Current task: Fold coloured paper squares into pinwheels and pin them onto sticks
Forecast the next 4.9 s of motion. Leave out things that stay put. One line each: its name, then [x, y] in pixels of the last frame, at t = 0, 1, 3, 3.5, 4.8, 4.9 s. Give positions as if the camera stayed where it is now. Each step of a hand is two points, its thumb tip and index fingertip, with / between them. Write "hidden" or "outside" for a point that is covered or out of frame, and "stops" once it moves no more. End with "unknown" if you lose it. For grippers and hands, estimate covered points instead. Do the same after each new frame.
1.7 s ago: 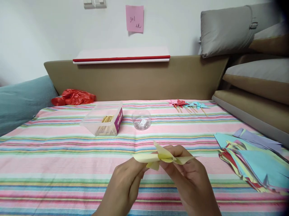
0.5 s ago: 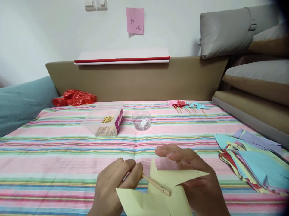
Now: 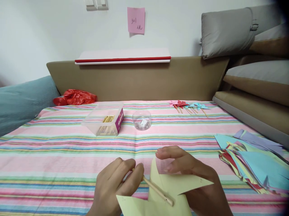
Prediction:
yellow paper pinwheel on a stick: [168, 199] [131, 134] [170, 102] stops
light blue paper square: [266, 169] [266, 169] [266, 169] outside outside outside
left hand: [132, 171]/[141, 168] [138, 147]/[144, 152] [161, 165]/[164, 173] [171, 171]/[171, 176] [211, 210]/outside outside
right hand: [171, 183]/[169, 174] [141, 166]/[143, 179] [215, 127]/[218, 127] [243, 158]/[249, 149] [269, 164]/[261, 157] [274, 167]/[266, 154]

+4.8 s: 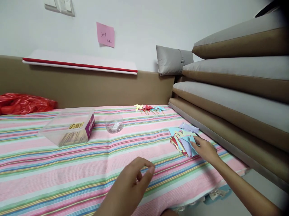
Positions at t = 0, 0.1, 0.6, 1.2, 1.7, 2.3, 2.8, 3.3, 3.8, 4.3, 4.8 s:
light blue paper square: [194, 143] [194, 143] [199, 142] [226, 128] [118, 134] [112, 140] [113, 138] [115, 134] [118, 134] stops
left hand: [153, 166]/[154, 174] [159, 171]/[160, 178] [204, 169]/[201, 154] [203, 161]/[202, 152] [126, 134]/[126, 129] [119, 140]/[124, 140] [112, 138]/[116, 136] [116, 139]/[119, 135] [123, 141]/[123, 137] [124, 141]/[126, 141] [124, 142]/[122, 140]
right hand: [191, 141]/[189, 139] [193, 142]/[191, 136] [201, 139]/[194, 136] [234, 130]/[228, 128] [138, 130]/[137, 135] [129, 140]/[124, 139] [125, 150]/[122, 149] [127, 143]/[126, 146] [127, 141]/[129, 145] [127, 142]/[129, 146] [134, 136]/[132, 135]

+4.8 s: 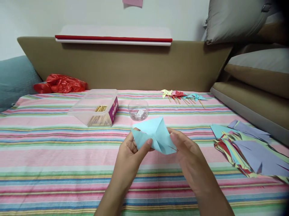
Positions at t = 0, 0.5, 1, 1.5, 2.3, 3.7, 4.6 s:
light blue paper square: [154, 136] [159, 150] [165, 132] [158, 136] [147, 132] [152, 132] [158, 145]
left hand: [154, 138]/[151, 133] [158, 149]/[156, 132] [160, 139]/[159, 137] [155, 137]/[156, 145] [146, 133]/[147, 138] [153, 137]/[154, 140] [155, 145]/[154, 151]
right hand: [171, 133]/[164, 128] [159, 147]/[156, 148] [167, 132]/[164, 126] [159, 134]/[156, 128] [165, 145]/[154, 142] [158, 139]/[156, 144] [157, 144]/[153, 140]

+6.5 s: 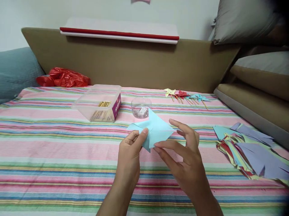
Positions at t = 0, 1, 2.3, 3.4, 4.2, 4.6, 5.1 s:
light blue paper square: [151, 130] [159, 132] [167, 148] [165, 134] [150, 132] [150, 130] [154, 131]
left hand: [148, 128]/[144, 141] [159, 134]/[155, 148] [164, 147]/[159, 156] [163, 136]/[159, 143] [150, 129]/[146, 140] [150, 129]/[147, 138] [155, 133]/[152, 142]
right hand: [159, 146]/[155, 149] [165, 136]/[163, 139] [166, 146]/[162, 138] [166, 134]/[163, 133] [173, 137]/[178, 124] [157, 145]/[155, 146] [165, 137]/[164, 139]

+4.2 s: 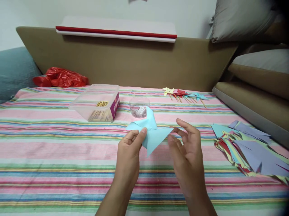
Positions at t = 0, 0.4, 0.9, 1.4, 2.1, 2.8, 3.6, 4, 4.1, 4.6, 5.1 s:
light blue paper square: [148, 131] [147, 130] [152, 131] [154, 131] [156, 132] [155, 131] [148, 130] [97, 118] [94, 118] [91, 122] [87, 122]
left hand: [148, 128]/[144, 140] [147, 128]/[145, 138] [153, 133]/[150, 141] [155, 133]/[151, 142] [158, 134]/[152, 143] [155, 133]/[151, 143] [150, 132]/[145, 143] [96, 121]/[95, 119] [93, 121]/[92, 119] [89, 125]/[88, 123] [83, 122]/[87, 121]
right hand: [171, 136]/[175, 123] [155, 144]/[152, 145] [162, 136]/[162, 138] [161, 137]/[161, 139] [160, 136]/[162, 141] [159, 136]/[160, 141] [155, 139]/[153, 142] [157, 122]/[156, 126] [149, 112]/[149, 116] [131, 109]/[133, 108] [132, 109]/[134, 107]

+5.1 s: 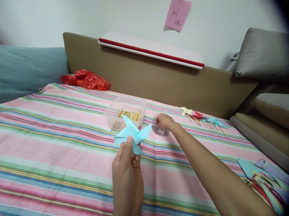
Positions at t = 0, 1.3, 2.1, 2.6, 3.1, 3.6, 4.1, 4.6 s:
light blue paper square: [133, 136] [165, 140] [195, 153] [206, 159] [208, 160] [213, 162] [214, 164] [219, 165]
small metal pin: hidden hidden [212, 167] [212, 171] [212, 170] [216, 171] [218, 170] hidden
left hand: [131, 135]/[132, 135] [162, 142]/[164, 142] [201, 159]/[194, 169] [210, 164]/[200, 175] [214, 167]/[203, 179] [218, 170]/[208, 179] [219, 173]/[214, 176] [218, 173]/[214, 176]
right hand: [154, 122]/[157, 121] [197, 175]/[190, 165] [222, 173]/[213, 171] [219, 174]/[212, 173] [220, 173]/[213, 174] [223, 173]/[216, 174] [225, 172]/[217, 170] [227, 172]/[215, 161]

